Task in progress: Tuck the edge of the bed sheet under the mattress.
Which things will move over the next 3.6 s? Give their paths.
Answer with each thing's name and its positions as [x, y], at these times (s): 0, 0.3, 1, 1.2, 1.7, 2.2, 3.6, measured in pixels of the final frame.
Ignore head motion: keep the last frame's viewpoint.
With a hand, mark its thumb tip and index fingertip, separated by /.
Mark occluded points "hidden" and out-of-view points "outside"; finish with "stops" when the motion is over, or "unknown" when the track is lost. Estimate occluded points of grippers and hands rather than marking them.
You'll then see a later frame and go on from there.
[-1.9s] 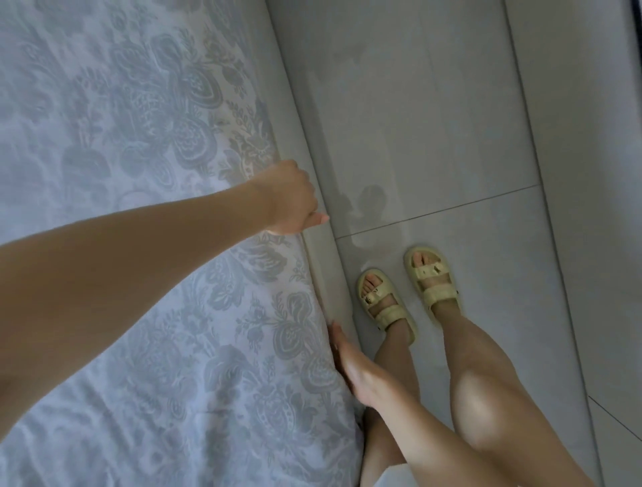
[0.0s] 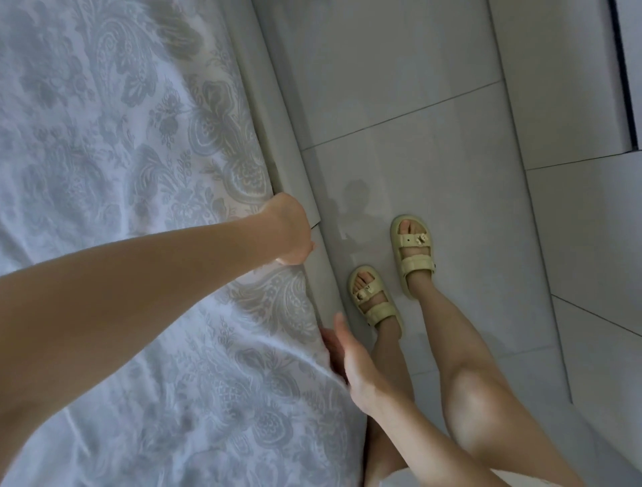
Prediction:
grey floral bed sheet: [160, 211] [164, 219] [208, 352] [223, 363] [224, 408] outside outside
right hand: [335, 316]/[302, 332] [314, 313]/[289, 338] [373, 397]/[348, 397] [345, 398]/[311, 415] [375, 434]/[340, 461] outside outside

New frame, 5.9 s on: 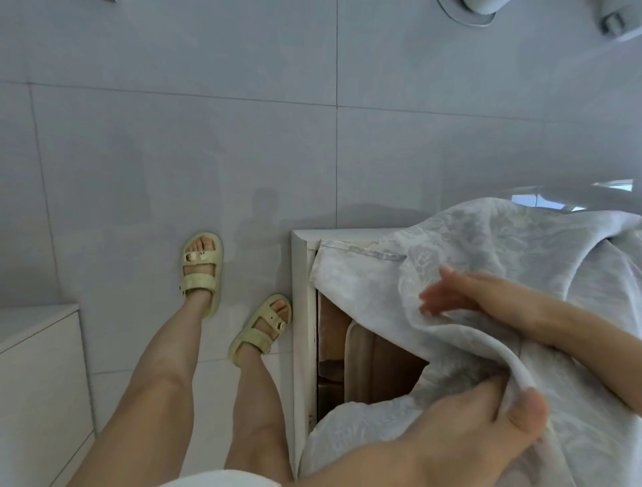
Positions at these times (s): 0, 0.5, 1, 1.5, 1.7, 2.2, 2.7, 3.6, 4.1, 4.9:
grey floral bed sheet: [512, 351] [510, 407] [520, 408] [533, 409] [528, 407] [513, 398] [498, 391] [464, 364] [449, 369] [408, 429]
beige under-mattress pad: [376, 367] [376, 367] [397, 298] [386, 277] [381, 270] [381, 270] [381, 270] [381, 270] [381, 270] hidden
left hand: [576, 374]/[514, 386] [348, 271]/[357, 268] [416, 262]/[403, 267] [366, 255]/[353, 248] [351, 238]/[338, 229] [392, 331]/[424, 348] [451, 317]/[478, 338] [388, 244]/[392, 287] [277, 216]/[298, 249] [281, 402]/[300, 375]

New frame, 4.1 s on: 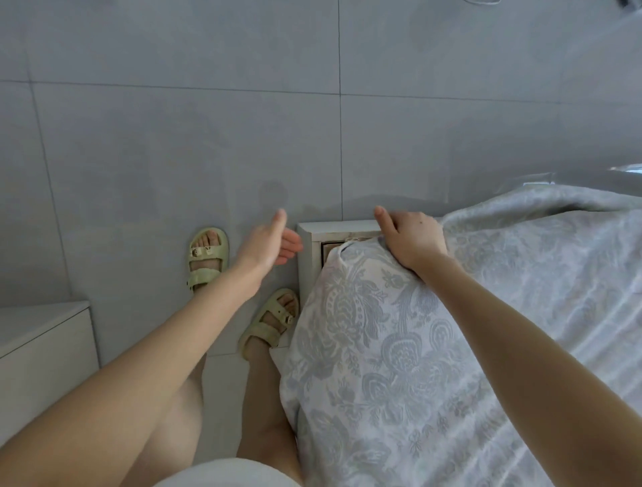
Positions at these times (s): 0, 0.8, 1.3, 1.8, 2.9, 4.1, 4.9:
grey floral bed sheet: [461, 362] [420, 423] [406, 413] [409, 409] [387, 443] outside outside
left hand: [280, 207]/[303, 241] [290, 396]/[308, 368] [316, 371]/[334, 377] [287, 358]/[317, 375] [288, 483]/outside outside outside
right hand: [376, 207]/[391, 241] [299, 339]/[311, 338] [289, 335]/[321, 319] [280, 327]/[314, 309] [289, 469]/[310, 445] outside/[323, 468] outside

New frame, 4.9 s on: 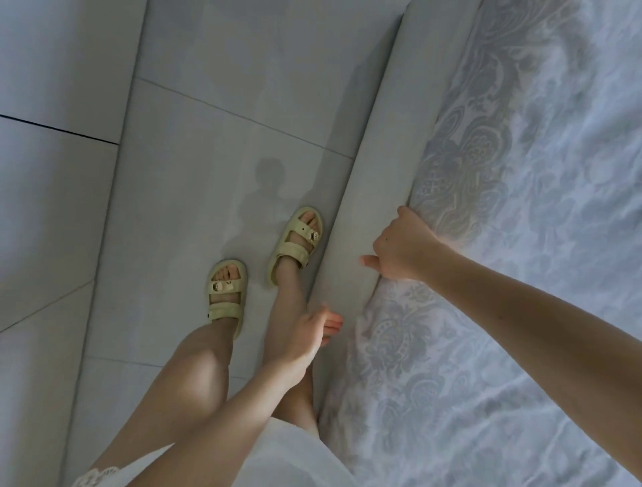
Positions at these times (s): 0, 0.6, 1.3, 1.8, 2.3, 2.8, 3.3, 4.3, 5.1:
grey floral bed sheet: [502, 251] [472, 320] [444, 399] [409, 461] outside outside outside outside [578, 317]
left hand: [329, 302]/[348, 316] [344, 359]/[365, 389] [307, 436]/[330, 454] [276, 468]/[292, 480] outside outside outside outside outside
right hand: [357, 257]/[385, 254] [333, 345]/[372, 342] [302, 426]/[334, 415] [301, 419]/[334, 436] outside outside outside outside outside

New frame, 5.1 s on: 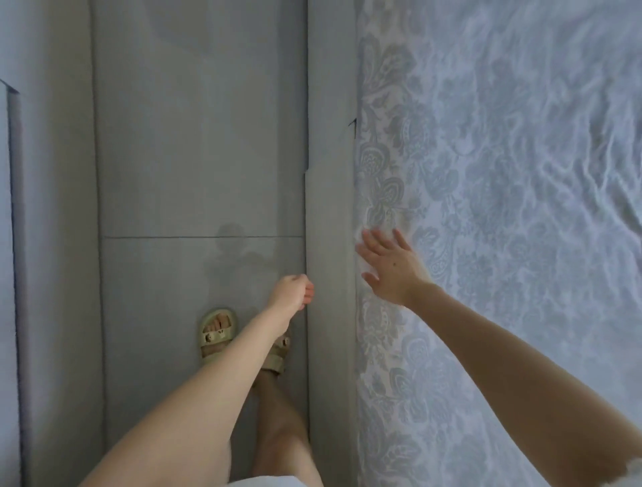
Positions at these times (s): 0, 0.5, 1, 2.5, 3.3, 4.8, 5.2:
grey floral bed sheet: [502, 241] [502, 241] [502, 241] [502, 241] outside outside outside
left hand: [304, 278]/[315, 289] [335, 12]/[357, 15] outside outside outside outside outside
right hand: [362, 269]/[356, 246] [401, 94]/[394, 118] outside outside outside outside outside

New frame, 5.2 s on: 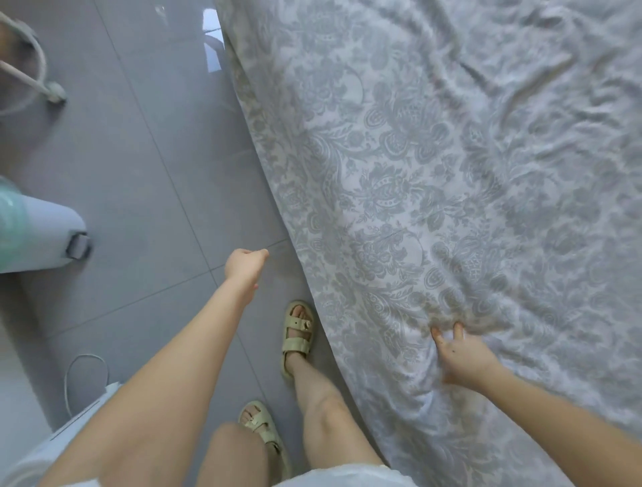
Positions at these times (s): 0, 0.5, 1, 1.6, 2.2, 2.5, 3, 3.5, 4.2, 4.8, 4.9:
grey floral bed sheet: [461, 221] [459, 106] [459, 106] outside outside outside outside outside outside outside outside
left hand: [265, 247]/[258, 251] [194, 130]/[196, 139] [164, 14]/[170, 18] outside outside outside outside outside outside outside outside
right hand: [437, 369]/[438, 329] [253, 68]/[272, 49] outside outside outside outside outside outside outside outside outside

